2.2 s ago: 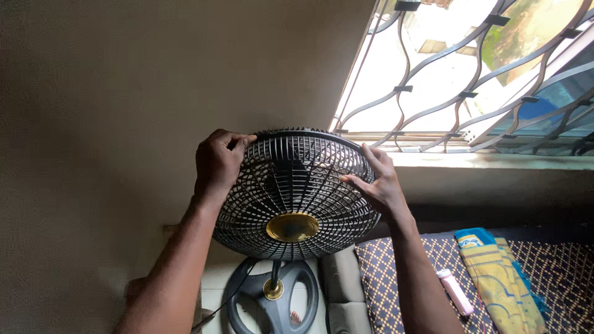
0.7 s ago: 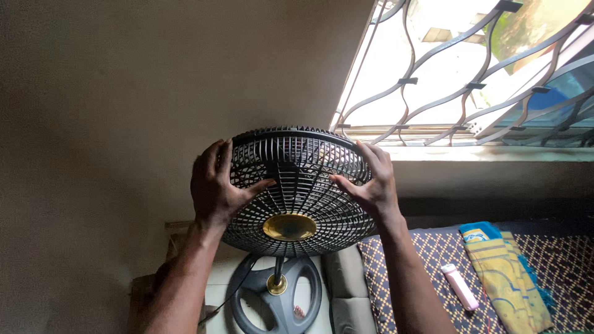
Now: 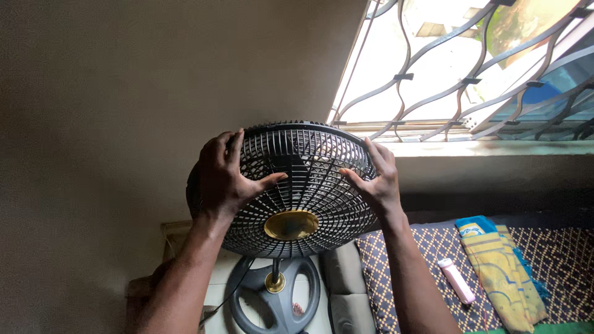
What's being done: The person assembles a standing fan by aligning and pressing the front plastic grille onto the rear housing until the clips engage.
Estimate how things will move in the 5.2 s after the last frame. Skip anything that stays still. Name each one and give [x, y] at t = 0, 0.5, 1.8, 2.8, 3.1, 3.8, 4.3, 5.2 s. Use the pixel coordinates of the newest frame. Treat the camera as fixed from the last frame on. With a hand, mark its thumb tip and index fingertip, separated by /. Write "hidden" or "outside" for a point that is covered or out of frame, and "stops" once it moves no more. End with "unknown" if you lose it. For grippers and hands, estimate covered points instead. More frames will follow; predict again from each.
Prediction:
black standing fan with round grille: [289, 192] [289, 192] [302, 189] [303, 187] [303, 186] [303, 187] [300, 187] [289, 189]
left hand: [283, 180]/[239, 131] [283, 183]/[239, 132] [268, 175]/[243, 126] [272, 177]/[243, 129] [268, 177]/[244, 128] [267, 172]/[245, 127] [265, 174]/[247, 124] [267, 179]/[245, 121]
right hand: [342, 173]/[367, 138] [379, 160]/[375, 153] [379, 183]/[379, 180] [377, 164]/[371, 167] [380, 165]/[367, 166] [377, 172]/[371, 163] [337, 204]/[381, 163] [336, 205]/[382, 181]

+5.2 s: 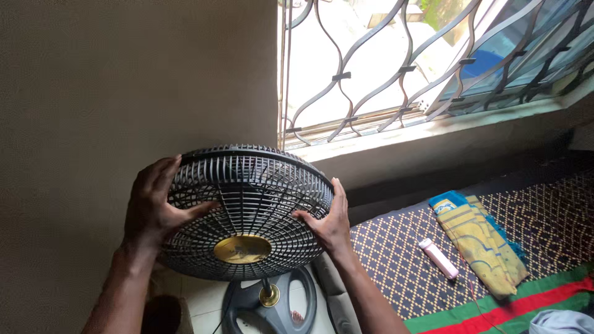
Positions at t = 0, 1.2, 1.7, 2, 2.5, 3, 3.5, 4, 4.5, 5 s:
left hand: [216, 209]/[178, 158] [219, 209]/[182, 157] [220, 209]/[180, 165] [218, 211]/[183, 165] [222, 214]/[188, 163] [223, 214]/[191, 165] [222, 212]/[191, 165] [212, 215]/[185, 163] [211, 215]/[181, 169] [212, 217]/[179, 171]
right hand: [297, 216]/[338, 182] [343, 200]/[338, 197] [344, 199]/[337, 197] [348, 206]/[341, 201] [352, 223]/[319, 230] [346, 229]/[323, 224] [349, 215]/[346, 210] [349, 207]/[339, 205] [342, 198]/[336, 193] [344, 190]/[335, 193]

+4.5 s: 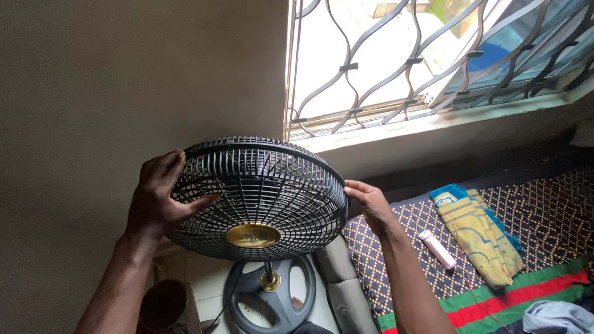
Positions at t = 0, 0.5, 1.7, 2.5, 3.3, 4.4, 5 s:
black standing fan with round grille: [254, 199] [256, 203] [247, 205] [254, 200] [253, 199] [240, 197] [251, 196]
left hand: [216, 202]/[185, 155] [216, 204]/[183, 156] [218, 207]/[189, 157] [235, 200]/[209, 155] [224, 202]/[198, 159] [206, 199]/[184, 158] [211, 202]/[187, 163]
right hand: [345, 189]/[340, 183] [349, 181]/[339, 183] [343, 182]/[335, 184] [351, 174]/[345, 175] [348, 172]/[340, 170] [328, 173]/[325, 175] [345, 186]/[334, 184]

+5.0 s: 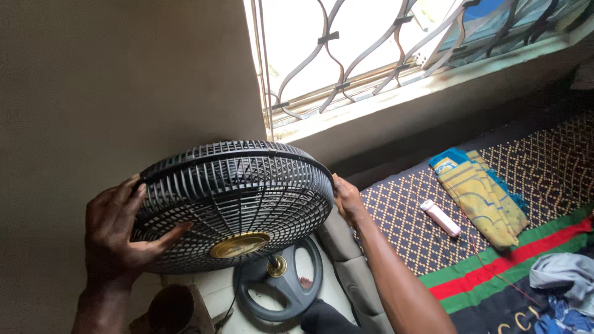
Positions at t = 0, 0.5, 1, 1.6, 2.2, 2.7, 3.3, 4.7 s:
black standing fan with round grille: [232, 208] [236, 204] [235, 211] [240, 209] [244, 206] [242, 207] [249, 202] [252, 210]
left hand: [182, 228]/[143, 191] [184, 230]/[147, 194] [184, 231]/[144, 192] [185, 234]/[149, 184] [186, 237]/[150, 177] [187, 236]/[149, 176] [143, 233]/[148, 227] [157, 248]/[169, 262]
right hand: [336, 176]/[323, 175] [318, 169]/[309, 157] [307, 165]/[305, 164] [332, 181]/[323, 169] [343, 193]/[338, 191] [344, 199]/[342, 201] [353, 184]/[348, 186] [347, 169]/[342, 162]

